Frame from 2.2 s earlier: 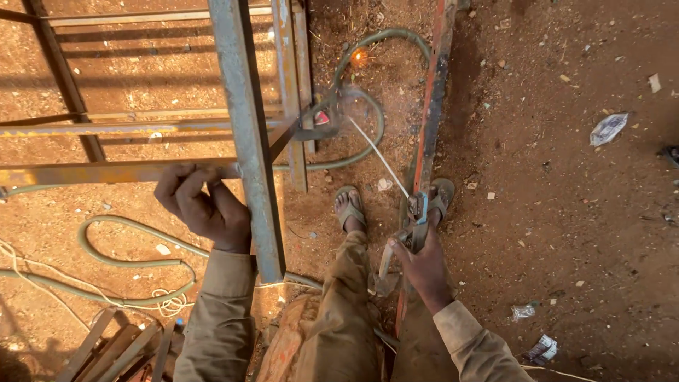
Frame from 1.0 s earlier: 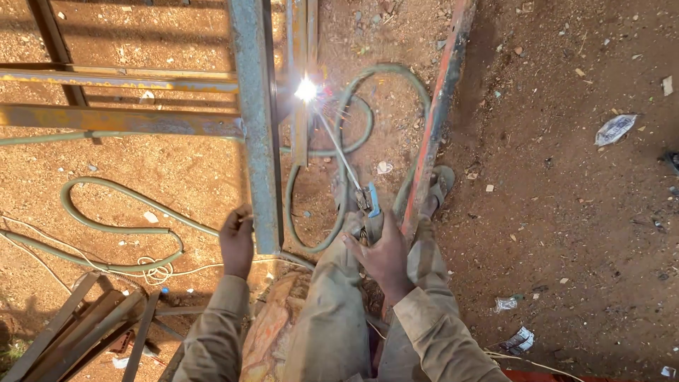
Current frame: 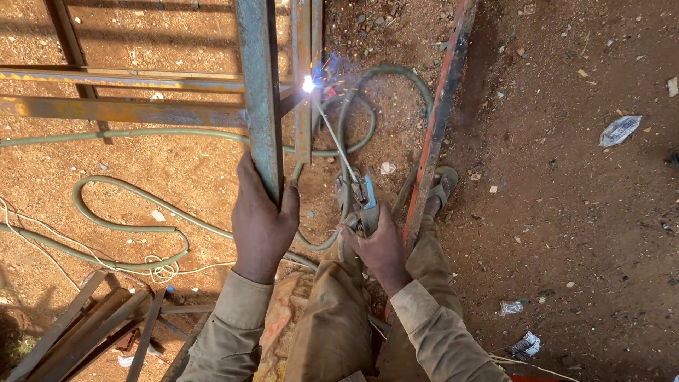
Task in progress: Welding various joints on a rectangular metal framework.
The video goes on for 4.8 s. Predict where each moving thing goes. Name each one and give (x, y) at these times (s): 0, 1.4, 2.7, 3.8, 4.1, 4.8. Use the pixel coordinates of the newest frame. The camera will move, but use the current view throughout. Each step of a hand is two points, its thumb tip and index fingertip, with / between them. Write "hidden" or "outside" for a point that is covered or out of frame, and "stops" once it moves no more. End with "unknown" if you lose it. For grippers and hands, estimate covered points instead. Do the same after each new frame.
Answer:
welding electrode holder with rod: (366, 204) (367, 198) (382, 187) (410, 215) (403, 214) (407, 220)
left hand: (294, 184)/(248, 147) (290, 182)/(252, 147) (291, 182)/(242, 144) (257, 187)/(248, 168) stops
right hand: (340, 228)/(362, 211) (341, 224)/(366, 204) (358, 213)/(378, 199) (435, 214)/(395, 215) (424, 211)/(389, 214) (412, 241)/(387, 219)

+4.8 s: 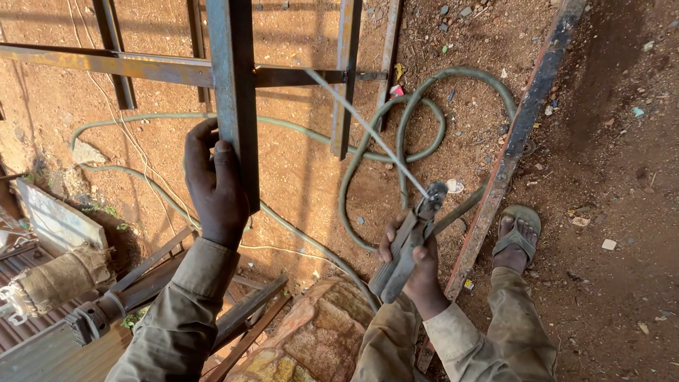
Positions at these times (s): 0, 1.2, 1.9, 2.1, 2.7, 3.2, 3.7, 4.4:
welding electrode holder with rod: (416, 226) (410, 217) (407, 215) (404, 215) (403, 212) (406, 213) (404, 213) (411, 208)
right hand: (412, 252)/(396, 221) (420, 235)/(390, 215) (425, 226)/(390, 216) (429, 218)/(387, 215) (429, 211)/(385, 212) (432, 213)/(391, 210) (431, 213)/(388, 210) (431, 215)/(394, 208)

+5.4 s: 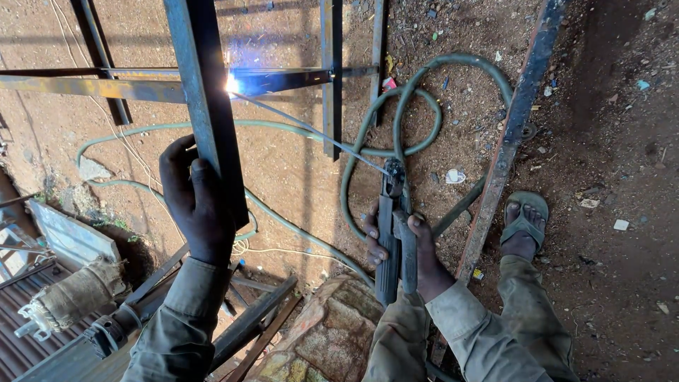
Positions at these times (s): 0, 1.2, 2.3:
welding electrode holder with rod: (393, 210) (390, 209) (464, 324)
right hand: (415, 216)/(374, 213) (415, 211)/(373, 211) (461, 331)/(455, 295)

